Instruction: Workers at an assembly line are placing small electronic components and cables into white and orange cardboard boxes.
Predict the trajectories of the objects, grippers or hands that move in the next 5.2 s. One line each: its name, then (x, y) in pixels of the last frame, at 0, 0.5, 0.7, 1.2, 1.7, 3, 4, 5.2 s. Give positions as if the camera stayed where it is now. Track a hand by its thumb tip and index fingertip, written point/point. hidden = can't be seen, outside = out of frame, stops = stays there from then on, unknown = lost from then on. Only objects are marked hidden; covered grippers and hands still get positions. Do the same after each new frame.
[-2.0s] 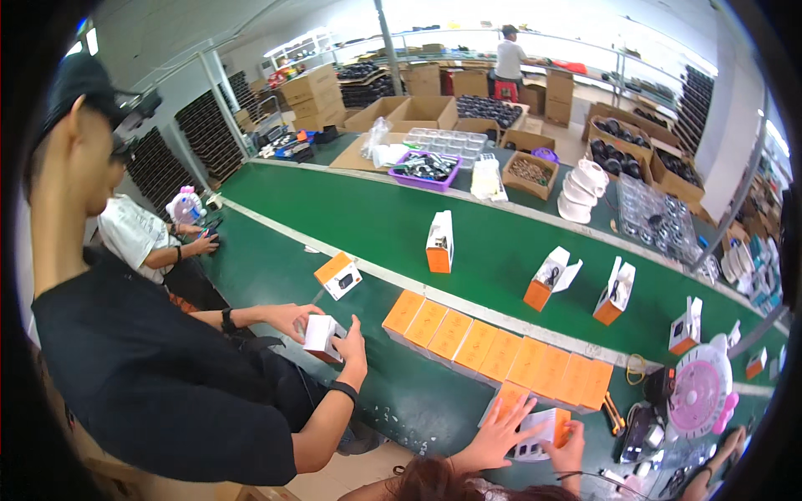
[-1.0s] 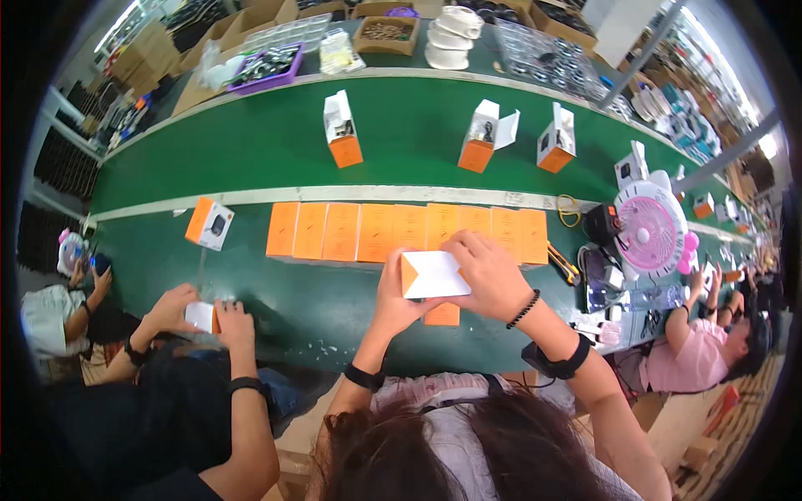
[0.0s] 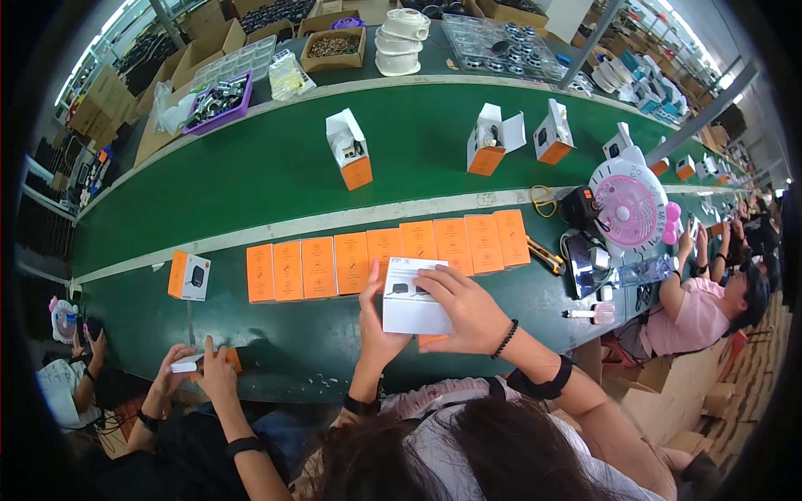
white and orange cardboard box: (416, 297) (414, 267) (420, 274) (413, 264) (408, 274) (597, 142) stops
white and orange cardboard box: (432, 341) (432, 341) (432, 341) (432, 341) (432, 341) (437, 319) (433, 228) (425, 243)
left hand: (421, 311)/(386, 280) (412, 267)/(390, 243) (411, 294)/(396, 246) (395, 270)/(375, 243) (354, 275)/(364, 263) (406, 337)/(403, 330) (422, 257)/(391, 214) (371, 239)/(364, 248)
right hand: (430, 337)/(423, 283) (436, 307)/(427, 290) (442, 329)/(426, 309) (438, 267)/(450, 223) (465, 240)/(458, 251) (439, 309)/(430, 305) (433, 254)/(439, 217) (457, 250)/(462, 240)

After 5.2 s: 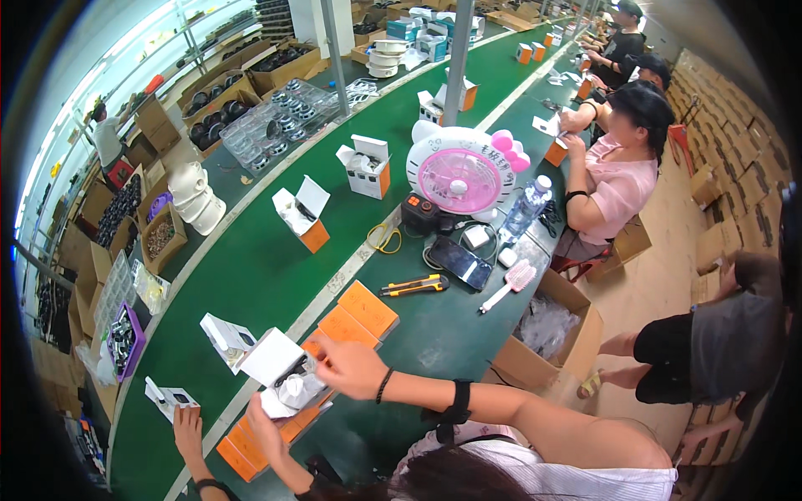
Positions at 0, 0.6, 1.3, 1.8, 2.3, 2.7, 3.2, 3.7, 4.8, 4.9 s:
white and orange cardboard box: (291, 383) (293, 390) (206, 332) (253, 302) stops
white and orange cardboard box: (368, 309) (368, 309) (368, 309) (375, 310) (417, 343) (407, 384) (404, 384) (404, 397) (397, 390) (398, 384)
left hand: (271, 392)/(276, 396) (273, 422)/(270, 409) (227, 353)/(231, 346) (286, 376)/(279, 365) (430, 371)/(397, 338) (413, 396)/(391, 370) (418, 406)/(391, 378) (396, 408)/(385, 391) (391, 409)/(401, 406) (396, 407)/(404, 406)
right hand: (321, 366)/(324, 350) (359, 328)/(354, 329) (387, 342)/(372, 283) (358, 310)/(355, 284) (413, 319)/(421, 316) (436, 385)/(410, 353) (403, 363)/(414, 357) (419, 397)/(416, 362) (414, 411)/(411, 407) (416, 410)/(412, 408)

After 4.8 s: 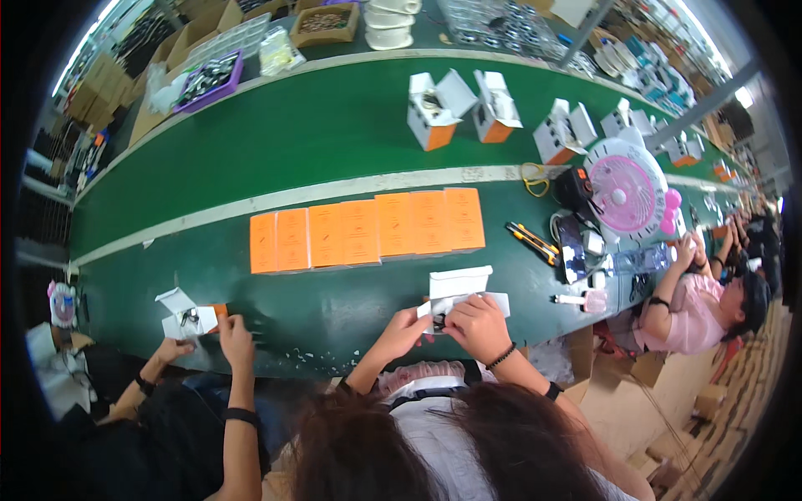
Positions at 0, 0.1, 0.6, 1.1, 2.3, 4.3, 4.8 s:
white and orange cardboard box: (459, 302) (464, 297) (409, 267) (322, 116) (584, 122) stops
white and orange cardboard box: (464, 219) (464, 219) (464, 219) (464, 219) (485, 299) (407, 204) (401, 179)
left hand: (432, 315)/(438, 320) (439, 316)/(442, 321) (378, 287)/(399, 286) (308, 128)/(320, 126) (435, 305)/(423, 288) (325, 223)/(348, 218) (332, 208)/(349, 204)
right hand: (452, 332)/(454, 326) (454, 332)/(454, 328) (558, 266)/(558, 252) (550, 309)/(555, 289) (496, 326)/(503, 261) (424, 199)/(413, 188) (450, 170)/(434, 175)

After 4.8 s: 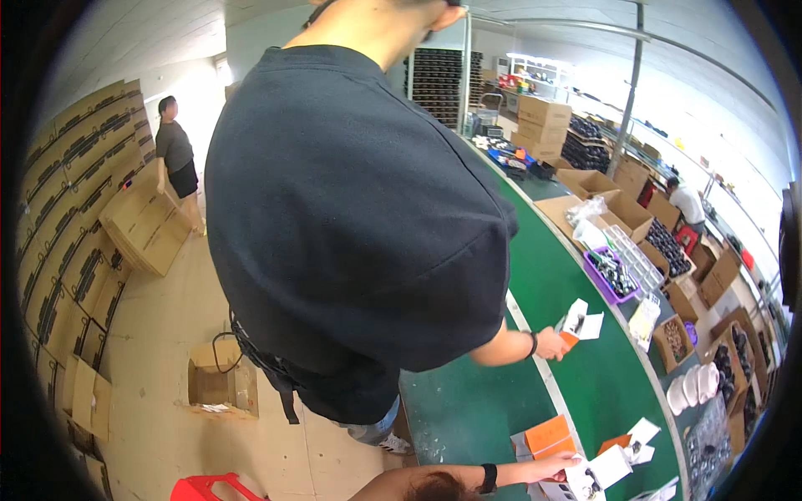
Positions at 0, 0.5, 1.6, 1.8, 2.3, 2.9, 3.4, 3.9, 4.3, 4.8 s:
white and orange cardboard box: (589, 477) (625, 376) hidden hidden hidden hidden hidden hidden hidden hidden
white and orange cardboard box: outside outside outside outside (599, 494) (601, 487) (584, 489) (608, 491) (606, 497) (602, 491)
left hand: (581, 457)/(583, 464) (624, 384)/(626, 379) outside/(594, 494) outside/(602, 485) outside/(586, 476) outside/(586, 478) (581, 481)/(581, 464) (591, 466)/(581, 466) (584, 463)/(581, 459) (586, 453)/(581, 454)
right hand: outside/(598, 496) outside outside outside outside/(605, 497) (595, 483)/(599, 490) (599, 470)/(585, 480) (596, 497)/outside outside outside

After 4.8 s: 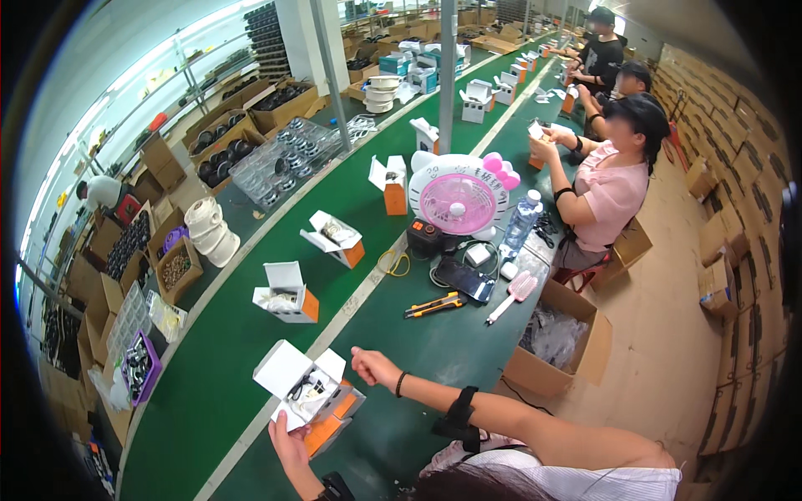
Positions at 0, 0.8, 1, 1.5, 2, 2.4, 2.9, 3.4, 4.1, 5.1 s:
white and orange cardboard box: (305, 387) (211, 362) (220, 362) (251, 340) stops
white and orange cardboard box: (345, 402) (345, 402) (345, 402) (337, 387) (374, 408) (377, 412) (413, 423) (414, 407) (402, 418) (407, 419)
left hand: (279, 412)/(285, 409) (222, 407)/(225, 391) (218, 383)/(224, 376) (282, 401)/(286, 398) (366, 421)/(349, 409) (394, 429)/(346, 410) (426, 453)/(386, 422) (402, 431)/(371, 420) (411, 430)/(377, 408) (418, 427)/(381, 412)
right hand: (353, 348)/(358, 369) (412, 353)/(413, 349) (410, 356)/(411, 351) (346, 401)/(325, 366) (397, 423)/(347, 396) (393, 434)/(352, 391) (405, 386)/(412, 390) (426, 432)/(388, 414) (417, 426)/(393, 405) (411, 422)/(388, 412)

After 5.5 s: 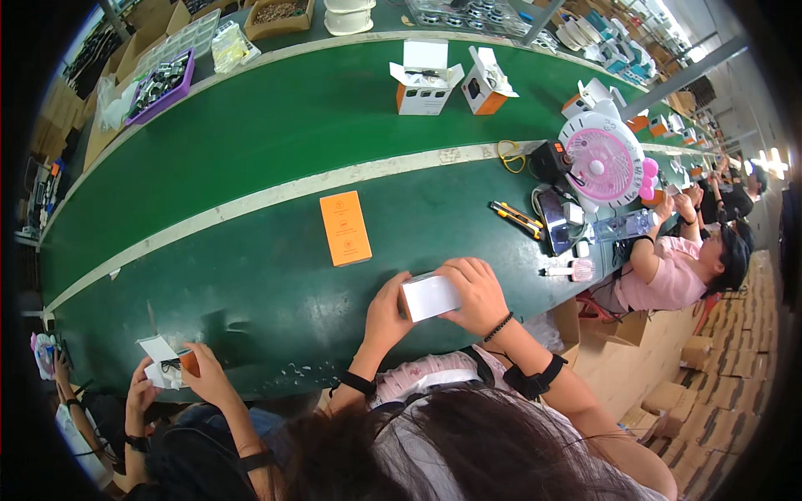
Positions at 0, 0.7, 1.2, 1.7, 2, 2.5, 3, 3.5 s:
white and orange cardboard box: (429, 297) (429, 307) (430, 303) (432, 298) (433, 292) (436, 300) (431, 299) (245, 110)
left hand: (425, 311)/(409, 271) (430, 305)/(406, 269) (427, 300)/(412, 269) (418, 308)/(410, 276) (403, 315)/(406, 269) (420, 305)/(404, 269) (395, 291)/(400, 284) (235, 133)/(238, 125)
right hand: (447, 306)/(442, 275) (436, 287)/(425, 287) (441, 311)/(443, 291) (448, 327)/(449, 314) (446, 341)/(446, 315) (456, 282)/(458, 263) (460, 269)/(454, 265) (491, 296)/(490, 291)

